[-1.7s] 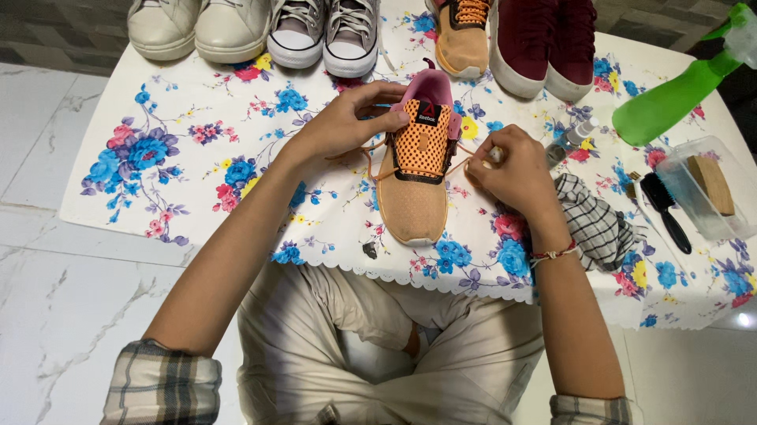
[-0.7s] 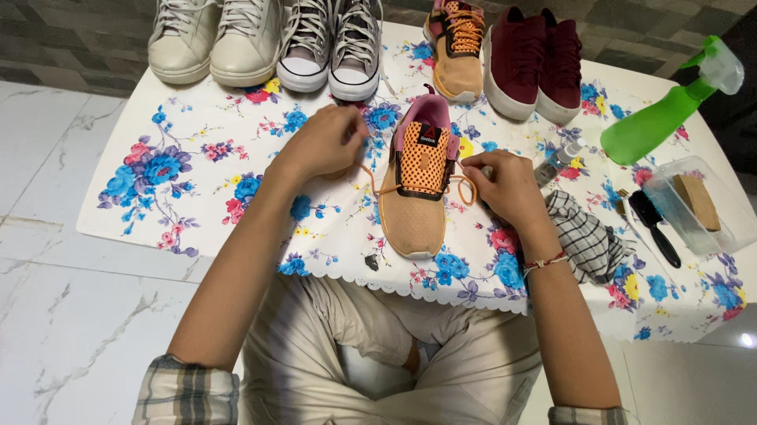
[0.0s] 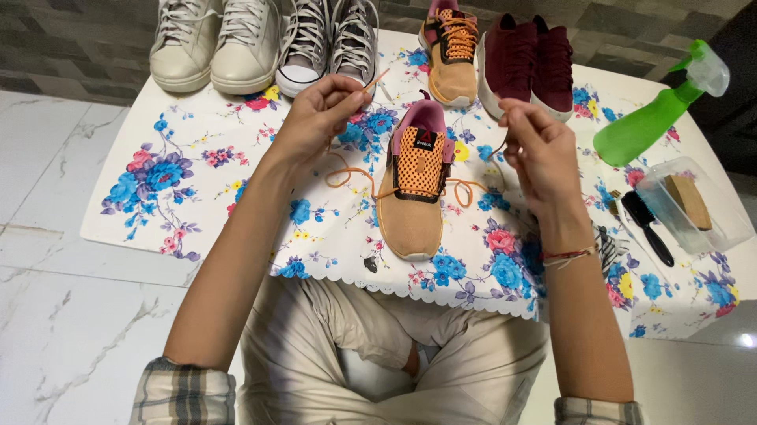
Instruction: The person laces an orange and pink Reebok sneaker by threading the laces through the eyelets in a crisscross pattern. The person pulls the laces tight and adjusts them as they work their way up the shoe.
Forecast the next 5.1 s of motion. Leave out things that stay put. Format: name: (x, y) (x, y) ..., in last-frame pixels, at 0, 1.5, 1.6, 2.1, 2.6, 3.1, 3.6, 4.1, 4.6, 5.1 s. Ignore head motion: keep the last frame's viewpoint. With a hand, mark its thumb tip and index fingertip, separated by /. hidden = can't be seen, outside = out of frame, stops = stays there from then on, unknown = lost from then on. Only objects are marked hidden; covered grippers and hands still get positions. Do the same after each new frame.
orange shoelace: (416, 192) (416, 191) (414, 190) (405, 188) (404, 187) (403, 188) (400, 187) (413, 185) stops
left hand: (364, 96)/(360, 92) (403, 169)/(391, 177) (397, 166)/(389, 176) (388, 164)/(390, 178) (392, 166)/(394, 177) (387, 178)/(388, 179) (389, 178)/(392, 181) (377, 171)/(379, 177) (349, 143)/(344, 145) (348, 128)/(353, 117)
right hand: (509, 112)/(501, 105) (435, 155)/(435, 152) (431, 157)/(431, 153) (406, 178)/(409, 178) (402, 178)/(409, 178) (399, 178)/(408, 180) (395, 175)/(403, 178) (454, 138)/(458, 155) (443, 158)/(448, 168) (447, 156)/(453, 169)

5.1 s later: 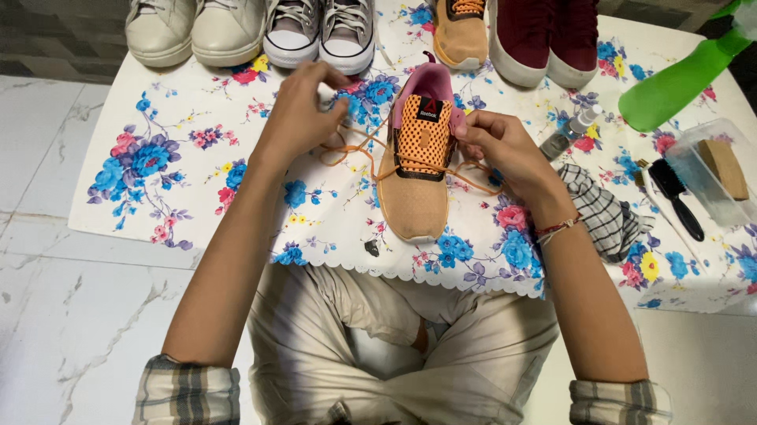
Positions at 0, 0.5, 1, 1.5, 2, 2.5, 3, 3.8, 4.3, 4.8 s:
left hand: (343, 100)/(348, 87) (389, 151)/(389, 149) (348, 115)/(350, 115) (366, 105)/(365, 93) (393, 148)/(395, 145) (357, 112)/(353, 110) (336, 111)/(331, 112) (350, 69)/(343, 79) (376, 136)/(367, 128) (366, 157)/(348, 147)

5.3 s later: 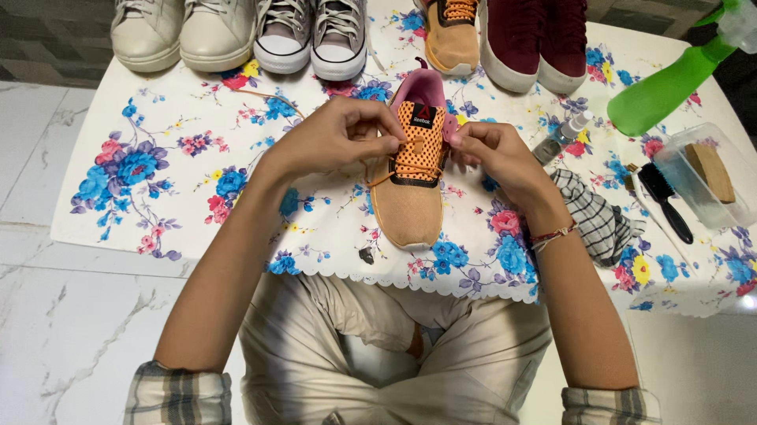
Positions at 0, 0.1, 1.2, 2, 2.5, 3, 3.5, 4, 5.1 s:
orange shoelace: (414, 168) (414, 168) (418, 163) (418, 168) (418, 169) (417, 169) (420, 169) (432, 172) (410, 165)
left hand: (401, 144)/(407, 135) (402, 146)/(405, 138) (436, 160)/(427, 157) (436, 166)/(417, 161) (433, 162)/(417, 160) (433, 170)/(415, 164) (435, 168)/(416, 166) (432, 162)/(425, 165) (419, 140)/(402, 78)
right hand: (450, 140)/(447, 151) (444, 144)/(444, 155) (453, 158)/(447, 165) (444, 166)/(440, 168) (439, 167)/(438, 162) stops

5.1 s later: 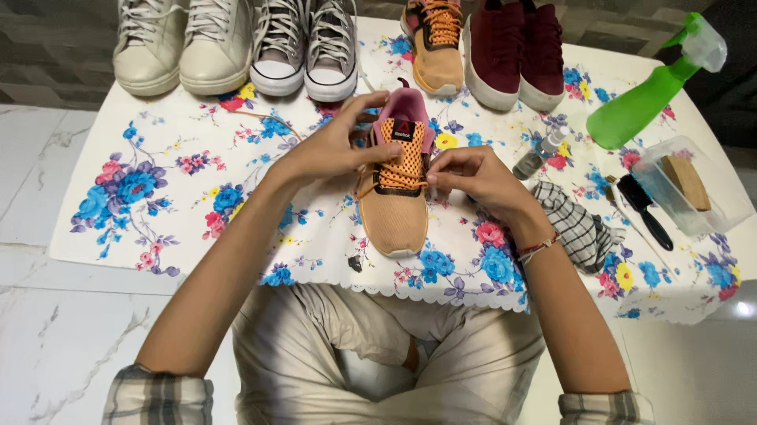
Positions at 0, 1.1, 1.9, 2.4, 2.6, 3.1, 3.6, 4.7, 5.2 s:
left hand: (406, 155)/(389, 98) (400, 146)/(391, 104) (402, 142)/(392, 102) (403, 142)/(392, 102) (401, 142)/(392, 102) (401, 140)/(392, 101) (399, 140)/(390, 101) (368, 161)/(361, 152) (363, 166)/(361, 165)
right hand: (427, 183)/(425, 177) (451, 161)/(461, 147) (432, 171)/(432, 164) (468, 149)/(476, 152) (461, 154)/(461, 142) (432, 176)/(428, 168) (448, 160)/(448, 156) (450, 148)/(442, 154) (433, 177)/(430, 174)

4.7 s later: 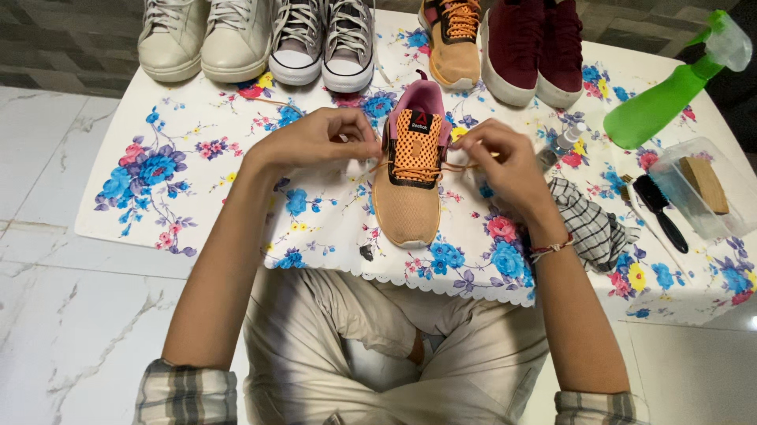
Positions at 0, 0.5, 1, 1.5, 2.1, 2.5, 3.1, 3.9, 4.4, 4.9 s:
left hand: (383, 154)/(377, 146) (379, 159)/(376, 158) (369, 161)/(363, 162) (351, 165)/(348, 170) (349, 178)/(352, 188) (337, 102)/(328, 129) (388, 155)/(381, 157) (400, 172)/(392, 169) (399, 167)/(392, 162) (394, 167)/(393, 159)
right hand: (465, 145)/(456, 150) (447, 173)/(443, 170) (452, 172)/(452, 171) (464, 173)/(464, 174) (457, 186)/(459, 193) (466, 142)/(469, 140) (451, 167)/(447, 160) (438, 145)/(436, 133) (411, 150)/(409, 147) (404, 154)/(406, 153)

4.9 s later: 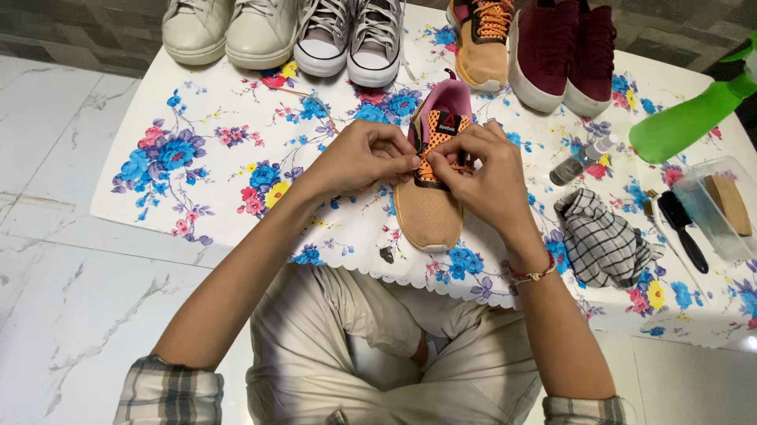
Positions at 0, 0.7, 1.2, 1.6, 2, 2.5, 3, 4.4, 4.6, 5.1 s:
left hand: (418, 166)/(417, 158) (412, 164)/(416, 160) (413, 162)/(420, 155) (415, 157)/(418, 152) (398, 148)/(401, 149) (348, 107)/(343, 108) (392, 142)/(396, 122) (370, 128)/(372, 122) (352, 114)/(351, 112) (315, 100)/(315, 101)
right hand: (430, 154)/(433, 153) (430, 157)/(436, 160) (429, 157)/(435, 160) (453, 133)/(461, 131) (469, 134)/(482, 139) (468, 134)/(473, 143) stops

